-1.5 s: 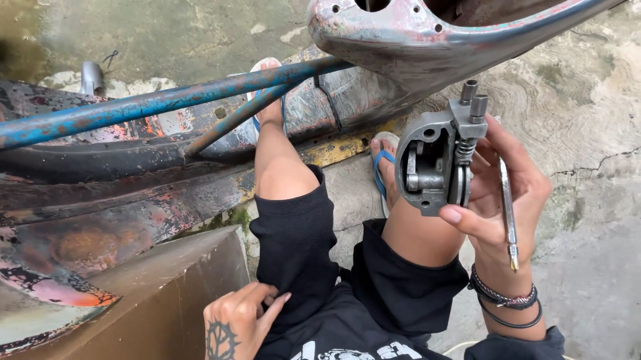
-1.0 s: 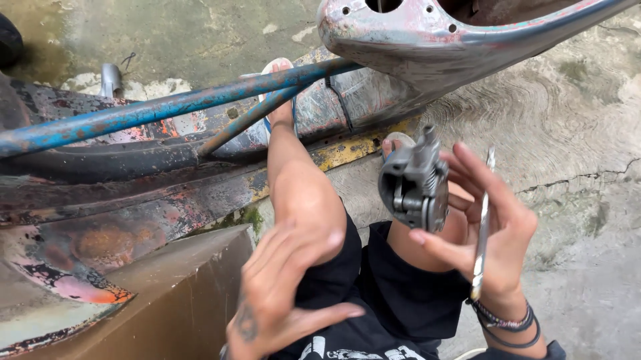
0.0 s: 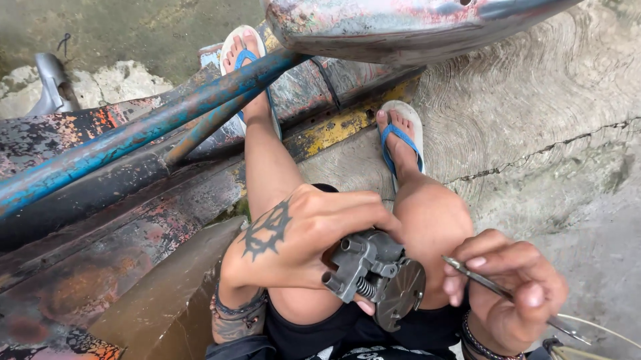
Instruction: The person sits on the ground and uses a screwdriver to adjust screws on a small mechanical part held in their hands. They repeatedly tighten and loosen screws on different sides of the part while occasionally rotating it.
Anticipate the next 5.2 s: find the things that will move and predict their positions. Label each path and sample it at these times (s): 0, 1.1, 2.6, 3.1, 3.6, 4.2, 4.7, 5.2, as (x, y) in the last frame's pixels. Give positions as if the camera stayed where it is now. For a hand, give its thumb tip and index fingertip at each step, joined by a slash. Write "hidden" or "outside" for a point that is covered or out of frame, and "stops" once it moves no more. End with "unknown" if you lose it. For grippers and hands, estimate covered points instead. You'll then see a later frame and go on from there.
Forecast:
gray metal gear selector assembly: (377, 272) (334, 244) (347, 205) (342, 237) (338, 245) (341, 233) (347, 248) (353, 265)
thin metal screwdriver shaft: (515, 299) (464, 297) (474, 268) (487, 280) (484, 283) (475, 269) (505, 266) (428, 327)
left hand: (376, 281)/(395, 232) (346, 275)/(366, 222) (382, 224)/(360, 185) (385, 269)/(343, 216) (382, 277)/(369, 216) (374, 255)/(363, 200) (374, 243)/(341, 244) (344, 260)/(336, 260)
right hand: (531, 287)/(477, 266) (392, 261)/(411, 267) (410, 245)/(425, 242) (429, 254)/(449, 245) (389, 263)/(410, 264) (396, 255)/(409, 248) (477, 243)/(488, 238) (398, 318)/(391, 306)

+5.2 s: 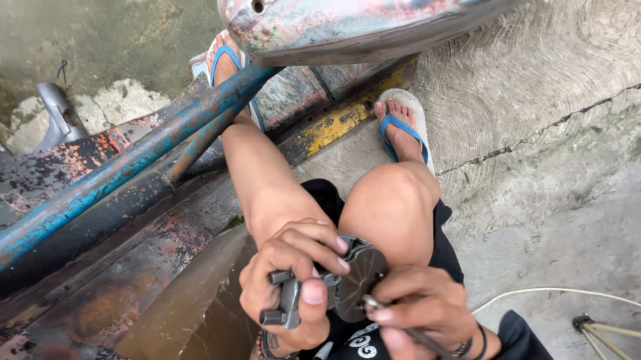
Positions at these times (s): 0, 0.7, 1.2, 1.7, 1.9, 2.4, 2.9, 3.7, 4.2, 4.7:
gray metal gear selector assembly: (329, 283) (341, 269) (325, 266) (324, 270) (324, 271) (318, 277) (316, 278) (317, 280) (319, 284) outside
thin metal screwdriver shaft: (419, 336) (453, 289) (447, 278) (435, 265) (448, 266) (451, 265) (454, 266) (455, 265) (482, 275) (583, 358)
left hand: (314, 282)/(315, 277) (324, 270)/(301, 277) (350, 256)/(341, 230) (340, 260)/(319, 252) (346, 260)/(323, 257) (343, 268)/(321, 260) (342, 266)/(320, 265) (341, 267)/(318, 265) (323, 283)/(307, 249) outside/(380, 274)
right hand: (387, 328)/(380, 315) (386, 268)/(407, 267) (378, 263)/(389, 257) (368, 258)/(380, 249) (375, 261)/(396, 255) (370, 256)/(392, 252) (370, 254)/(402, 251) (370, 255)/(410, 253) (459, 248)/(474, 239) (531, 312)/(533, 295)

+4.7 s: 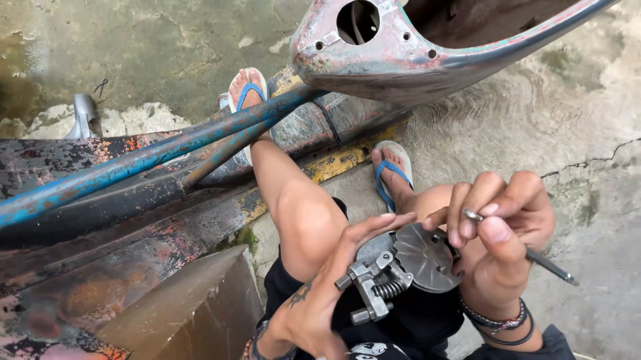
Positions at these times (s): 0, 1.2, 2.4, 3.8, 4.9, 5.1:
gray metal gear selector assembly: (399, 266) (340, 240) (375, 244) (316, 254) (332, 247) (335, 249)
thin metal screwdriver shaft: (522, 248) (500, 268) (462, 338) outside (423, 335) (424, 320)
left hand: (352, 349)/(388, 219) (322, 276)/(330, 182) (384, 271)/(371, 210) (293, 258)/(301, 216) (314, 246)/(327, 208) (320, 254)/(327, 212)
right hand: (490, 219)/(492, 216) (395, 261)/(406, 251) (431, 319)/(433, 314) (330, 351)/(337, 346) (373, 298)/(388, 290) (372, 283)/(389, 287)

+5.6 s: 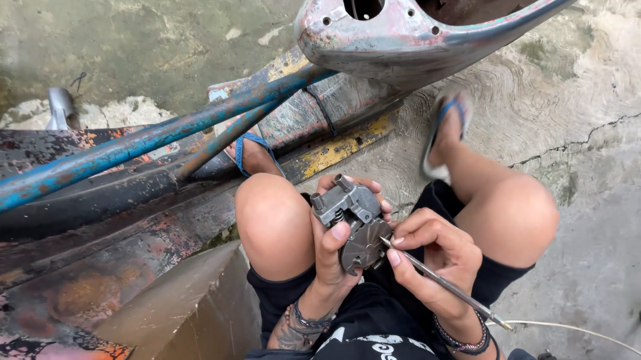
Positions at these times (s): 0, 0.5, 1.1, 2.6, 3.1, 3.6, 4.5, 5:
gray metal gear selector assembly: (355, 222) (373, 207) (400, 174) (387, 185) stops
thin metal screwdriver shaft: (445, 283) (459, 265) (480, 228) (468, 225) (469, 225) (471, 224) stops
left hand: (345, 226)/(345, 185) (366, 210)/(364, 177) (396, 177)/(393, 156) (378, 188)/(381, 168) (379, 188)/(381, 168) (381, 189)/(382, 169) stops
right hand: (388, 247)/(399, 250) (405, 239)/(414, 242) (432, 200)/(440, 205) (418, 204)/(437, 215) (418, 202)/(441, 216) (420, 199)/(440, 216) stops

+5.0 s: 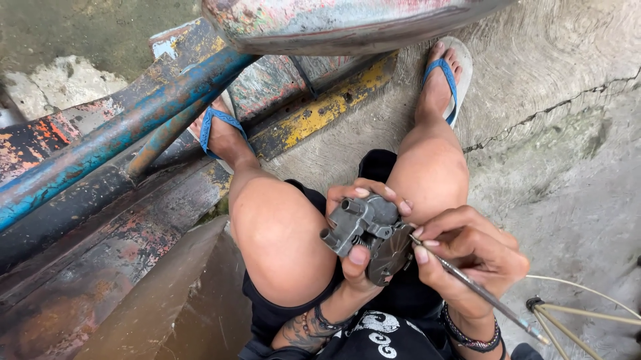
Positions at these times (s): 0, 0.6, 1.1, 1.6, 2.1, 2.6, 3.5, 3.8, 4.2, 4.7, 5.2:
thin metal screwdriver shaft: (478, 288) (478, 287) (489, 281) (471, 290) (474, 290) (471, 298) (515, 271) (487, 281) (483, 291) stops
left hand: (360, 251)/(362, 201) (361, 251)/(361, 200) (352, 253)/(363, 200) (354, 244)/(357, 195) (356, 243)/(357, 196) (356, 243)/(355, 197) (337, 245)/(360, 195) (346, 244)/(360, 197) (354, 250)/(362, 199) stops
right hand: (414, 246)/(440, 266) (414, 245)/(440, 265) (436, 256)/(447, 259) (408, 255)/(426, 262) (408, 253)/(434, 272) (405, 255)/(431, 279) (507, 240)/(482, 235) (435, 255)/(446, 244) (417, 257)/(436, 258) (408, 263)/(435, 268) (408, 260)/(441, 269)

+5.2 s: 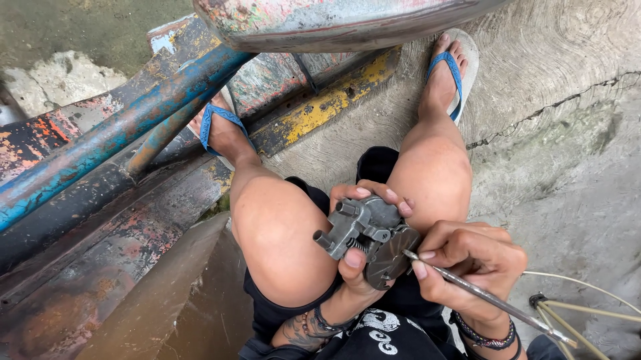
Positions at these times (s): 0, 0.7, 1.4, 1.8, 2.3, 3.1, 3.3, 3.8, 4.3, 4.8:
right hand: (409, 262)/(443, 272) (408, 267)/(439, 277) (410, 259)/(448, 273) (414, 259)/(455, 274) (419, 250)/(456, 265) (423, 256)/(446, 263) (419, 259)/(450, 269) (419, 255)/(447, 266) (422, 251)/(450, 266) (418, 257)/(452, 272)

